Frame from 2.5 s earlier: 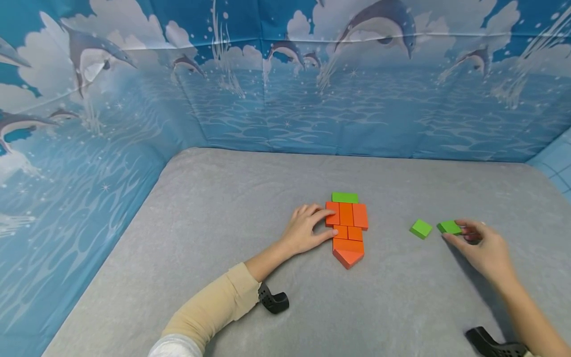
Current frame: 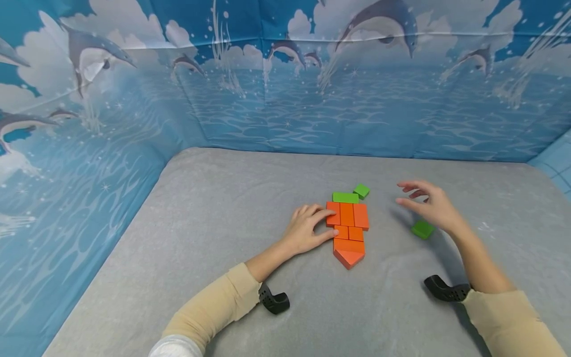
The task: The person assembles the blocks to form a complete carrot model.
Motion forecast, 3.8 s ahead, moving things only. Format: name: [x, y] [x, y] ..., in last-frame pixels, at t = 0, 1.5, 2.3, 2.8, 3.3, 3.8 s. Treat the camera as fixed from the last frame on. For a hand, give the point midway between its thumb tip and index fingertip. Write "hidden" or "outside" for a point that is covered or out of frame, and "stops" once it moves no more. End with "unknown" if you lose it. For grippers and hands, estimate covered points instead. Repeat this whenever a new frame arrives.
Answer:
small green square block: [423, 229] [415, 217] [347, 184] [332, 185] [329, 187] [328, 189]
right hand: [406, 192] [426, 218] [357, 184] [344, 184] [341, 185] [340, 186]

